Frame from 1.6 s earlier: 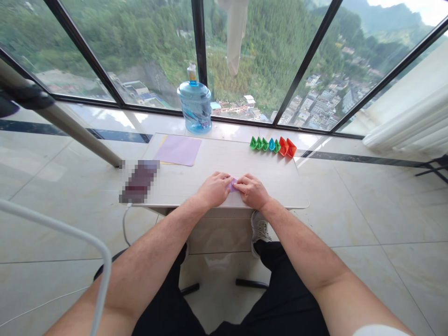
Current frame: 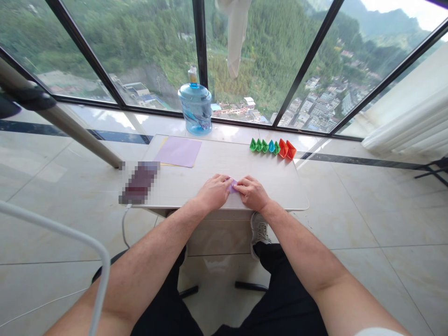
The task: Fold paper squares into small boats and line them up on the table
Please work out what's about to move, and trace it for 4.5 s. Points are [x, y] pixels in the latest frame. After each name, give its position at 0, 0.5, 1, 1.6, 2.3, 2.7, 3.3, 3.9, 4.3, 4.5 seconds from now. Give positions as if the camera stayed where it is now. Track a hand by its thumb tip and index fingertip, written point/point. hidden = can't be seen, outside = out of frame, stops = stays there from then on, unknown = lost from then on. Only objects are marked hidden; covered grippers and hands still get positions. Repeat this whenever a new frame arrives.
right hand: [238, 190]/[231, 190] [238, 190]/[232, 189] [240, 189]/[232, 190] [240, 190]/[234, 191] [247, 191]/[243, 188] [250, 191]/[246, 188] [239, 193]/[234, 187] [238, 194]/[234, 185] stops

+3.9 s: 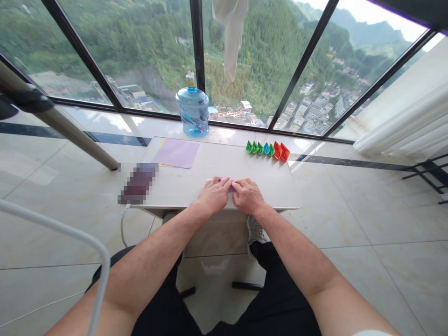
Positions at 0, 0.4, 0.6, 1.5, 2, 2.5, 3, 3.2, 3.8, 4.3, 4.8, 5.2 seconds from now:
left hand: [226, 192]/[233, 182] [226, 191]/[232, 181] [226, 192]/[232, 181] [228, 190]/[222, 188] [223, 191]/[224, 192] [225, 193]/[227, 194] [227, 201]/[232, 196] [229, 201]/[235, 197] [229, 203]/[237, 196] [228, 203]/[234, 198] stops
right hand: [234, 193]/[231, 185] [233, 194]/[230, 182] [233, 193]/[230, 183] [232, 196]/[230, 193] [235, 210]/[234, 197] [236, 207]/[235, 203] [243, 192]/[240, 193] [242, 186]/[242, 188] [240, 182]/[240, 184] stops

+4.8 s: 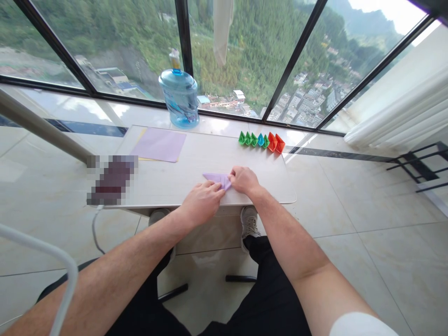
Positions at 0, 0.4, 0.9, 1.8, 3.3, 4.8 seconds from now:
right hand: [229, 176]/[231, 178] [230, 176]/[230, 177] [229, 176]/[230, 178] [229, 176]/[230, 178] [228, 177]/[229, 178] [227, 186]/[235, 180]

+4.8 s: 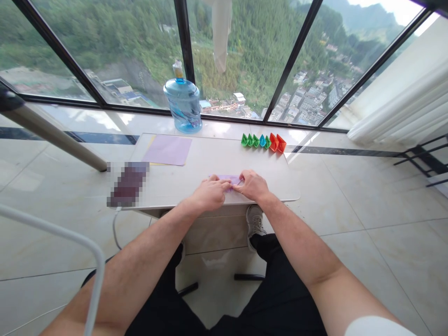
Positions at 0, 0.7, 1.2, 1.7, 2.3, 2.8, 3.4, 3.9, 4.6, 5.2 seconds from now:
folded purple paper: [230, 182] [232, 182] [227, 182] [226, 183] [227, 186] [226, 187] [227, 187] [226, 188] [226, 191] [225, 180]
left hand: [222, 194]/[232, 186] [228, 188]/[232, 188] [223, 183]/[224, 180] [220, 184]/[221, 173] [219, 185]/[222, 179] [219, 185]/[221, 180] [219, 186]/[222, 181] [220, 181]/[224, 182] [215, 185]/[218, 184] [218, 177]/[222, 170]
right hand: [232, 186]/[240, 180] [231, 188]/[239, 178] [231, 181]/[233, 179] [231, 181]/[230, 175] [231, 183]/[227, 178] [231, 183]/[227, 178] [232, 184]/[227, 179] [231, 183]/[228, 183] [234, 183]/[234, 184] [232, 178]/[224, 172]

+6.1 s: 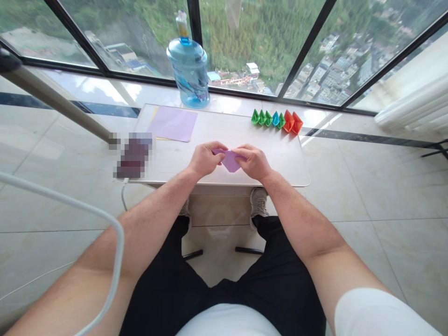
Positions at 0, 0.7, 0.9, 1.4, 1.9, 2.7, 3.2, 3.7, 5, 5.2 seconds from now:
folded purple paper: [230, 161] [231, 166] [232, 168] [231, 172] [232, 173] [228, 175] [227, 174] [228, 174] [230, 170] [231, 172]
left hand: [224, 155]/[228, 151] [224, 159]/[229, 156] [227, 161]/[229, 159] [221, 166]/[222, 165] [226, 167]/[229, 165] [221, 165]/[224, 167] [216, 167]/[221, 169] [217, 168]/[226, 170] [204, 168]/[205, 170] [219, 171]/[222, 160]
right hand: [238, 157]/[229, 152] [238, 162]/[236, 161] [237, 163]/[235, 162] [242, 165]/[240, 166] [239, 165]/[238, 166] [233, 166]/[232, 167] [237, 167]/[232, 169] [239, 168]/[230, 170] [250, 171]/[244, 171] [249, 170]/[243, 171]

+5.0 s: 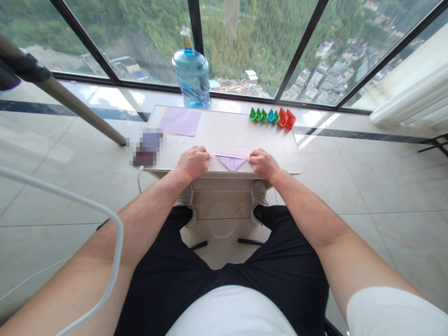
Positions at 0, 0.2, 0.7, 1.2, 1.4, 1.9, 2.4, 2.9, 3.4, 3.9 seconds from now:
folded purple paper: [231, 161] [232, 162] [233, 162] [224, 135] [225, 135] [230, 150] [230, 162] [230, 147] stops
left hand: [208, 159]/[209, 162] [221, 160]/[223, 151] [234, 174]/[230, 157] [228, 136]/[225, 135] [227, 133]/[224, 132] [227, 141]/[221, 141] [218, 156]/[218, 157] [224, 143]/[217, 142] [226, 143]/[220, 142] [227, 143]/[222, 142]
right hand: [249, 161]/[244, 163] [249, 161]/[243, 162] [252, 158]/[252, 160] [243, 134]/[243, 139] [236, 140]/[240, 143] [239, 150]/[242, 153] [241, 157]/[241, 159] [237, 145]/[238, 146] [238, 144]/[239, 146] [236, 144]/[235, 145]

